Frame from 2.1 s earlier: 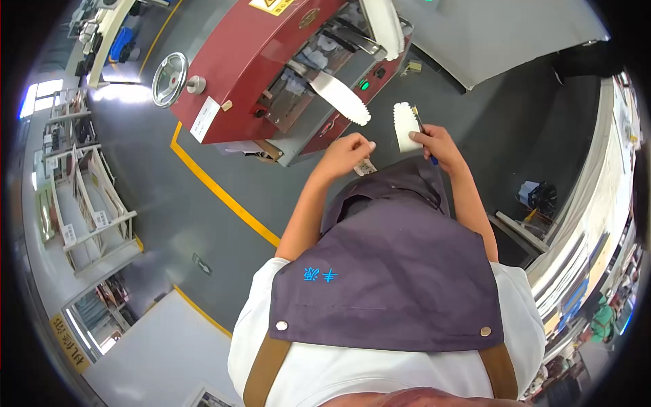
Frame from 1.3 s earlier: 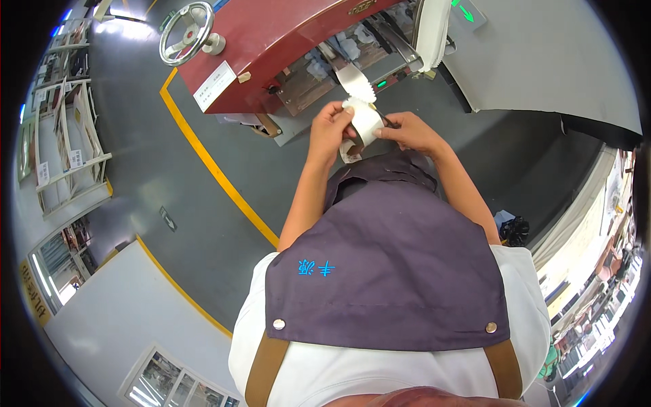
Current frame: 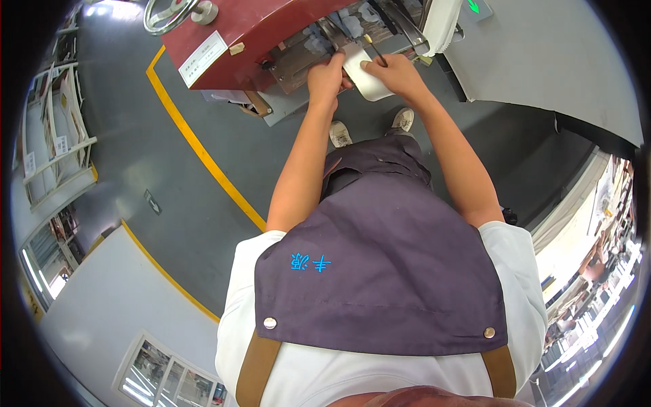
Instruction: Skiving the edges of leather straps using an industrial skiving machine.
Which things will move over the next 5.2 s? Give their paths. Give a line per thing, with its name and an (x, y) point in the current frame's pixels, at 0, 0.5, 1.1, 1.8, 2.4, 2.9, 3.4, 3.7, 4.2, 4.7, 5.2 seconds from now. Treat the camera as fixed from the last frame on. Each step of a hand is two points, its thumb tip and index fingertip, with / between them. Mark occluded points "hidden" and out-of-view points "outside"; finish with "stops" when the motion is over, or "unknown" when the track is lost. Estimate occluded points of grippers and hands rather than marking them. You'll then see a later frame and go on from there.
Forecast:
small brush with blue handle: (378, 55) (363, 47) (364, 43) hidden hidden hidden (476, 14) hidden hidden hidden (429, 58)
white and brown leather strap: (367, 79) (363, 78) (358, 69) (353, 74) (344, 77) (349, 73) (381, 73) (381, 73) (381, 73) (381, 73) hidden
white and brown leather strap: hidden hidden hidden hidden hidden hidden hidden hidden outside outside (378, 83)
white and brown leather strap: hidden hidden hidden hidden hidden hidden hidden hidden outside outside (361, 58)
stack of white leather straps: (441, 22) (441, 22) (441, 22) (441, 22) (441, 22) (441, 22) (441, 22) outside outside outside outside
left hand: (342, 54)/(347, 69) (345, 54)/(345, 70) (345, 53)/(338, 64) (350, 56)/(342, 63) (349, 56)/(343, 65) (352, 57)/(348, 70) (400, 30)/(389, 30) (410, 1)/outside outside outside (358, 63)/(384, 62)
right hand: (363, 65)/(371, 75) (349, 55)/(361, 65) (351, 50)/(363, 61) (367, 54)/(363, 43) (352, 54)/(352, 51) (353, 50)/(354, 45) (458, 12)/(468, 11) (414, 3)/(426, 3) outside (458, 84)/(450, 80) (395, 68)/(402, 72)

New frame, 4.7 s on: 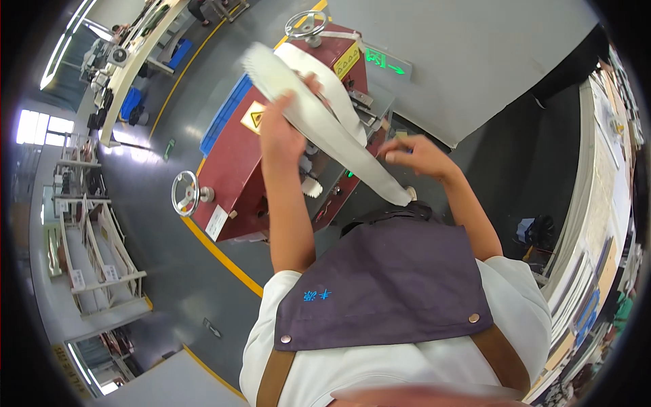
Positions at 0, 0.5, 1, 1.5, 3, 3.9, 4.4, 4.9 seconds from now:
small brush with blue handle: hidden (348, 168) (488, 132) (331, 170) (328, 168) hidden hidden hidden
white and brown leather strap: (320, 124) (325, 204) (433, 203) (336, 203) (331, 194) (317, 187) (318, 185) (326, 192)
white and brown leather strap: (320, 126) (310, 190) (265, 280) (310, 206) (308, 184) (304, 195) (305, 192) (311, 191)
left hand: (290, 94)/(297, 75) (308, 196)/(327, 184) (235, 296)/(227, 284) (315, 192)/(319, 194) (317, 187)/(323, 195) (311, 191)/(318, 189) (312, 188)/(320, 188) (316, 188)/(324, 188)
right hand: (386, 168)/(385, 165) (329, 189)/(338, 188) (487, 142)/(479, 148) (325, 186)/(335, 190) (320, 178)/(335, 179) (315, 173)/(313, 170) (316, 172)/(318, 172) (313, 169)/(306, 163)

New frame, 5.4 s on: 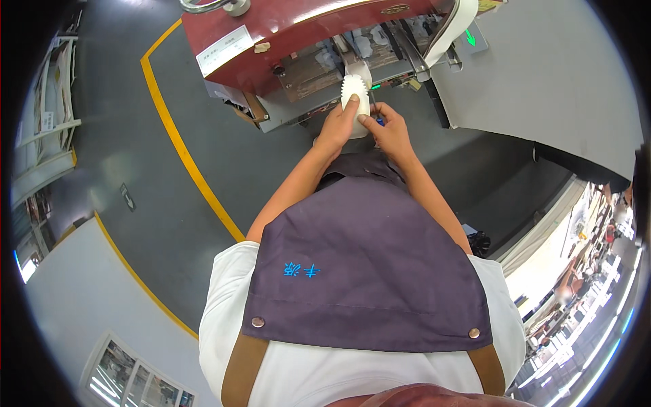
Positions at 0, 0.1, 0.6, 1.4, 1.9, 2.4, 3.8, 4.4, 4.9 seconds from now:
small brush with blue handle: (375, 106) (380, 106) (389, 110) (390, 106) (399, 87) (391, 72) hidden hidden (466, 55)
white and brown leather strap: (356, 106) (361, 107) (368, 118) (369, 114) (380, 109) (380, 102) (357, 88) (359, 96) (362, 83)
left hand: (355, 96)/(363, 102) (360, 99)/(365, 105) (359, 106)/(361, 109) (353, 95)/(353, 106) (355, 78)/(357, 90) (353, 71)/(355, 83) (354, 76)/(348, 82) (354, 74)/(350, 83) (353, 80)/(344, 87)
right hand: (361, 116)/(366, 113) (365, 120)/(367, 118) (378, 121)/(381, 128) (381, 108)/(381, 122) (384, 98)/(385, 110) (383, 85)/(385, 96) (364, 67)/(363, 63) (357, 64)/(350, 56) (448, 57)/(450, 55)

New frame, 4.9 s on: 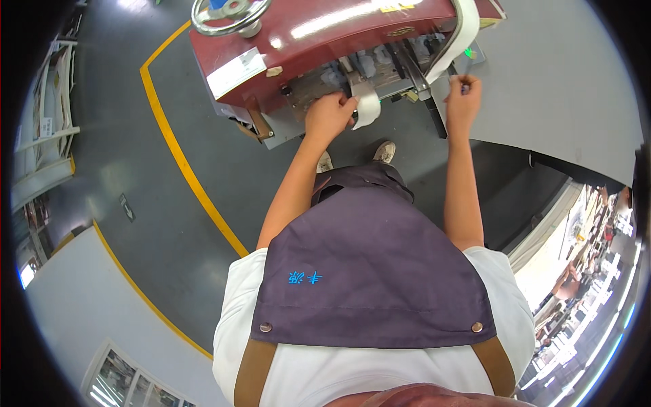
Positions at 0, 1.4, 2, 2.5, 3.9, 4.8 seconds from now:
small brush with blue handle: (467, 73) hidden (490, 19) outside hidden (369, 97)
stack of white leather straps: (464, 28) outside (452, 18) (454, 7) (448, 26) (458, 75)
white and brown leather strap: hidden hidden hidden hidden (623, 147) (327, 112)
white and brown leather strap: hidden hidden hidden hidden (623, 147) (320, 114)
white and brown leather strap: hidden hidden hidden hidden (623, 147) (316, 116)
left hand: (358, 99)/(348, 105) (450, 22)/(451, 10) outside outside (428, 9)/(440, 1) (346, 138)/(346, 129)
right hand: (450, 75)/(452, 73) outside (474, 27)/(469, 20) outside unknown

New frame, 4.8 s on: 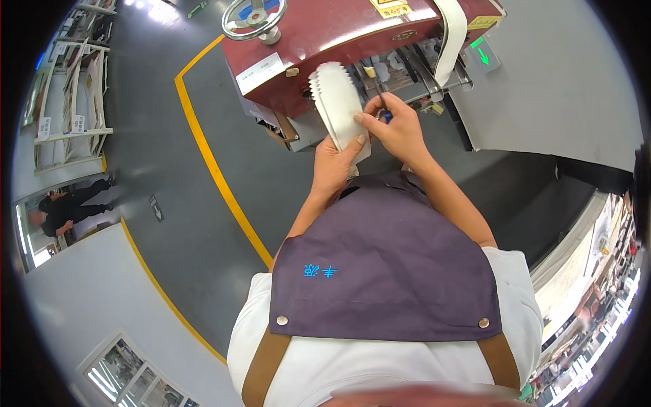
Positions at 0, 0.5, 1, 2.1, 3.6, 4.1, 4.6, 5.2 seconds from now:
small brush with blue handle: (380, 96) (424, 145) (408, 102) (386, 94) hidden hidden hidden hidden
white and brown leather strap: (344, 110) (405, 127) (397, 118) (386, 115) (375, 98) (370, 100) (373, 105) (384, 123)
white and brown leather strap: (338, 112) (347, 134) (355, 99) (355, 99) (357, 100) (355, 101) (357, 104) (362, 110)
white and brown leather strap: (334, 114) (347, 134) (355, 99) (355, 99) (357, 100) (355, 101) (357, 104) (362, 110)
left hand: (362, 135)/(362, 127) (345, 137)/(350, 118) (376, 106)/(371, 103) (373, 107)/(369, 108) (371, 105)/(373, 107) (370, 106)/(375, 108) (371, 109)/(375, 109) (374, 115)/(378, 115)
right hand: (360, 118)/(369, 113) (414, 138)/(410, 142) (402, 113)/(401, 124) (379, 102)/(387, 110) (387, 88)/(382, 85) (381, 91)/(380, 88) (383, 93)/(382, 93) (375, 86)/(375, 85)

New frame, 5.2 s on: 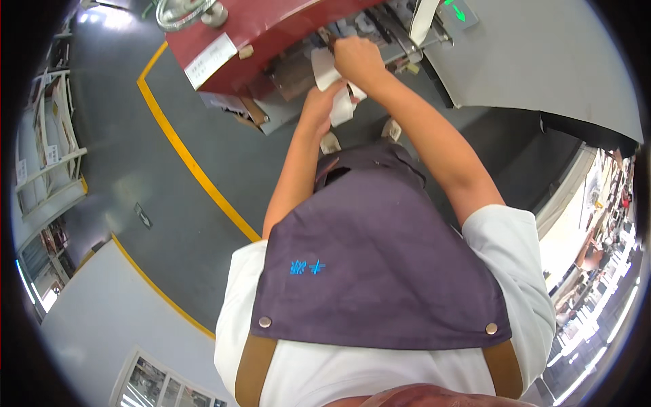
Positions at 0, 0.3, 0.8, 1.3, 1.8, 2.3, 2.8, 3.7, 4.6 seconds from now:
small brush with blue handle: hidden hidden hidden (368, 74) (350, 108) (507, 114) (374, 92) (384, 57) (377, 46)
white and brown leather strap: (357, 91) (351, 83) (358, 71) (358, 71) (358, 71) (358, 71) (358, 71) hidden hidden
white and brown leather strap: (331, 79) (325, 78) (317, 84) (344, 116) (332, 124) (420, 150) (357, 105) (376, 91) (373, 76)
white and brown leather strap: (331, 79) (325, 78) (317, 84) (343, 118) (328, 118) (251, 124) (321, 93) (325, 77) (325, 79)
left hand: (345, 83)/(349, 82) (339, 80)/(343, 80) (327, 82)/(333, 80) (352, 122)/(360, 117) (325, 104)/(342, 106) (257, 117)/(259, 101) (346, 96)/(341, 92) (344, 69)/(345, 75) (339, 64)/(343, 70)
right hand: (342, 52)/(342, 51) (344, 53)/(345, 52) (374, 60)/(376, 51) (356, 94)/(357, 79) (346, 123)/(343, 118) (497, 132)/(488, 124) (360, 103)/(362, 110) (376, 72)/(378, 82) (375, 63)/(379, 67)

